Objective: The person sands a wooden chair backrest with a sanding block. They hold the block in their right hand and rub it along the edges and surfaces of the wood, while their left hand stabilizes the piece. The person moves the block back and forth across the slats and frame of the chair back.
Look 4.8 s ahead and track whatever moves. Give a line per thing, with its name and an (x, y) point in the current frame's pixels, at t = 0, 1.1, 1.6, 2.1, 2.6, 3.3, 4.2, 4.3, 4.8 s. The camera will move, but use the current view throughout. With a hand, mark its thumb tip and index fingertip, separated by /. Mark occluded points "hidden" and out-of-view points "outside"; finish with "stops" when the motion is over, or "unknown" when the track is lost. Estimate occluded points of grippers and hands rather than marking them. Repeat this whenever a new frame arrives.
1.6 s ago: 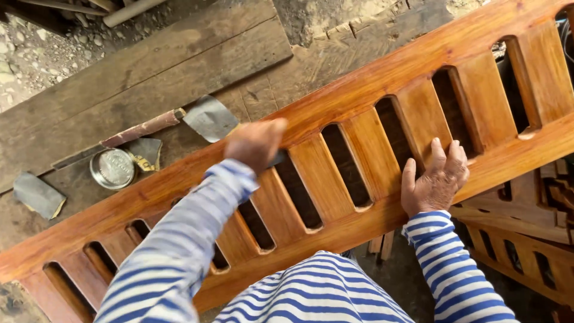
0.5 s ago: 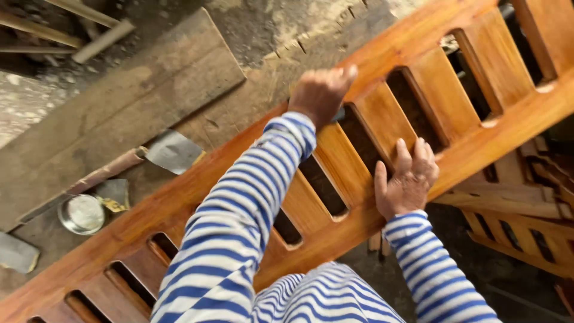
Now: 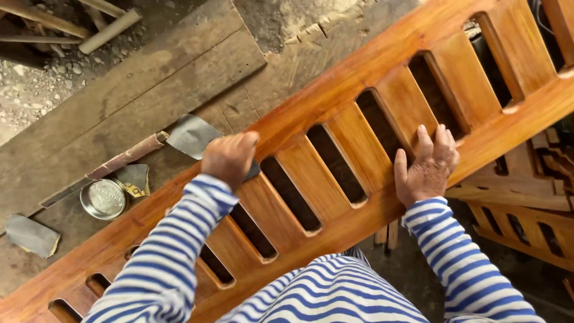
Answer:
folded gray sandpaper with yellow backing: (248, 169) (230, 181) (359, 89) (238, 173) (336, 94) (236, 168) (338, 195) (347, 199) (369, 207)
left hand: (255, 140)/(259, 135) (240, 155)/(242, 149) (364, 59)/(379, 46) (241, 144)/(246, 142) (343, 59)/(353, 50) (242, 142)/(247, 136) (355, 146)/(374, 141) (359, 150)/(385, 148) (361, 158)/(392, 155)
right hand: (397, 151)/(419, 127) (401, 152)/(422, 128) (402, 146)/(425, 123) (401, 152)/(421, 128) (401, 146)/(424, 122) (403, 147)/(426, 124) (404, 153)/(429, 133) stops

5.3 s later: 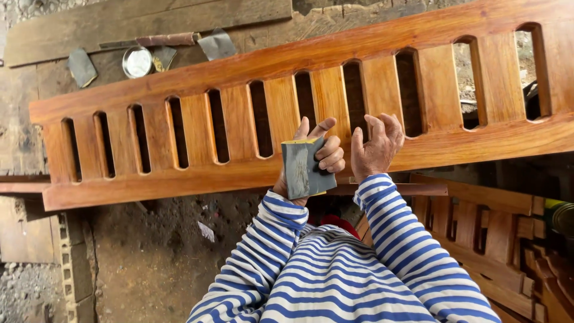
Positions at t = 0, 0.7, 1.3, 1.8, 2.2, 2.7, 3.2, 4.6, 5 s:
folded gray sandpaper with yellow backing: (306, 168) (306, 190) (303, 224) (307, 219) (293, 195) (297, 185) (469, 90) (507, 23) (385, 35)
left hand: (303, 120)/(335, 122) (300, 161)/(304, 175) (306, 199)/(319, 202) (311, 211)/(316, 207) (281, 192)/(281, 188) (280, 195)/(281, 183) (327, 99)/(318, 90) (352, 83)/(326, 68) (351, 79)/(325, 67)
right hand: (357, 129)/(367, 119) (297, 208)/(311, 181) (310, 219)/(310, 221) (311, 216)/(314, 218) (305, 194)/(308, 193) (315, 175)/(311, 164) (468, 80)/(472, 74) outside/(510, 2) (360, 16)/(379, 16)

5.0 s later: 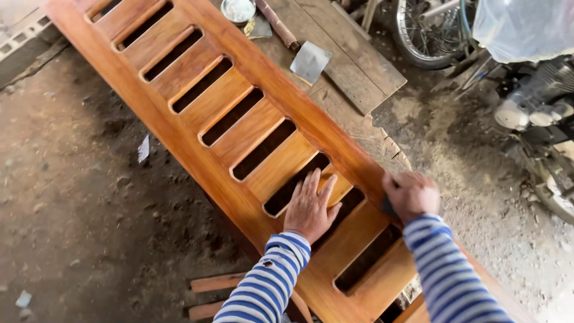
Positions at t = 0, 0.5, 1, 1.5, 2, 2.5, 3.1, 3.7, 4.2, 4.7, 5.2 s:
folded gray sandpaper with yellow backing: (391, 204) (453, 265) (406, 219) (378, 193) (438, 261) (339, 150) (421, 238) (350, 169) (381, 208) (316, 141) (430, 245)
left hand: (340, 202)/(334, 175) (342, 199)/(335, 172) (342, 201)/(335, 174) (342, 194)/(334, 172) (336, 194)/(331, 174) (330, 193)/(331, 176) (338, 195)/(330, 174) (339, 194)/(329, 175) (340, 199)/(327, 173) (335, 195)/(324, 177) (343, 199)/(330, 176)
right hand: (392, 173)/(402, 188) (453, 235)/(464, 254) (403, 189)/(414, 202) (374, 166)/(384, 179) (437, 225)/(444, 251) (338, 119)/(347, 136) (420, 208)/(428, 226) (349, 140)/(356, 153) (377, 180)/(389, 192) (316, 111)/(326, 126) (431, 212)/(437, 237)

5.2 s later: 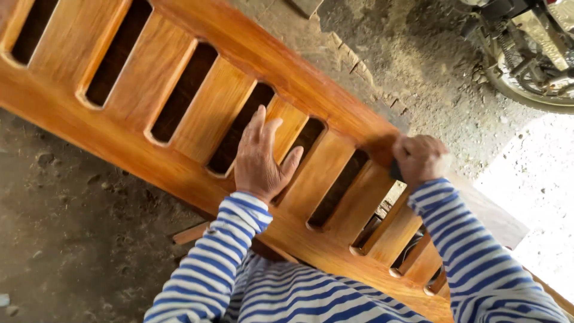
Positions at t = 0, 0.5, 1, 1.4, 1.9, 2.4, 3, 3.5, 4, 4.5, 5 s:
folded gray sandpaper with yellow backing: (399, 170) (243, 60) (438, 187) (388, 156) (338, 142) (429, 194) (341, 144) (399, 166) (259, 69) (449, 211) (457, 281)
left hand: (300, 147)/(280, 120) (301, 150)/(274, 119) (302, 149)/(289, 120) (304, 150)/(282, 115) (307, 149)/(289, 120) (316, 153)/(293, 118) (308, 151)/(289, 122) (314, 155)/(289, 118) (307, 157)/(278, 123) (305, 162)/(286, 129) (346, 205)/(342, 184)
right hand: (399, 135)/(406, 160) (224, 20)/(247, 37) (444, 160)/(445, 174) (387, 124)/(397, 141) (332, 110)/(337, 117) (434, 166)/(438, 179) (339, 109)/(343, 120) (411, 135)/(410, 159) (256, 29)/(267, 49) (464, 188)/(466, 200) (486, 259)/(468, 265)

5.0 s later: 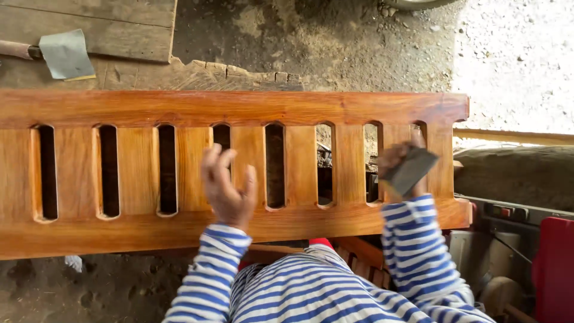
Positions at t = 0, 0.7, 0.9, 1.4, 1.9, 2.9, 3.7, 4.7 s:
folded gray sandpaper with yellow backing: (408, 171) (381, 153) (389, 148) (382, 150) (382, 151) (378, 109) (446, 116) (398, 116)
left hand: (251, 167)/(236, 153) (396, 176)/(390, 157) (403, 177)/(403, 164) (370, 155)/(380, 147) (369, 147)/(375, 136) (394, 89)/(376, 94) (464, 95)/(468, 94) (406, 95)/(408, 97)
right hand: (416, 137)/(405, 153) (372, 119)/(369, 142) (381, 116)/(377, 138) (390, 128)/(375, 135) (386, 153)/(391, 147) (427, 125)/(439, 115) (441, 148)/(452, 146) (436, 150)/(450, 152)

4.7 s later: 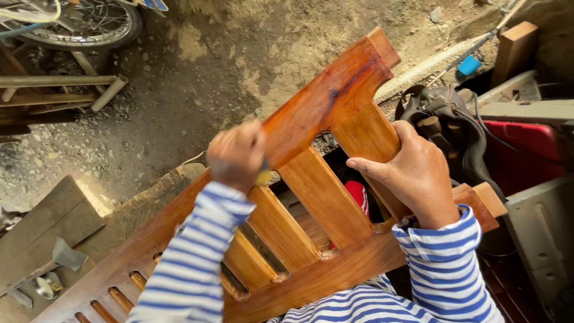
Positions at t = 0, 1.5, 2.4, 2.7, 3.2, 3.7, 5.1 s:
folded gray sandpaper with yellow backing: (260, 170) (377, 88) (379, 87) (232, 197) (375, 69) (227, 203) (358, 124)
left hand: (257, 129)/(259, 134) (403, 34)/(421, 19) (408, 39)/(421, 26) (229, 162)/(230, 174) (389, 9)/outside (223, 165)/(223, 171) (380, 65)/(382, 66)

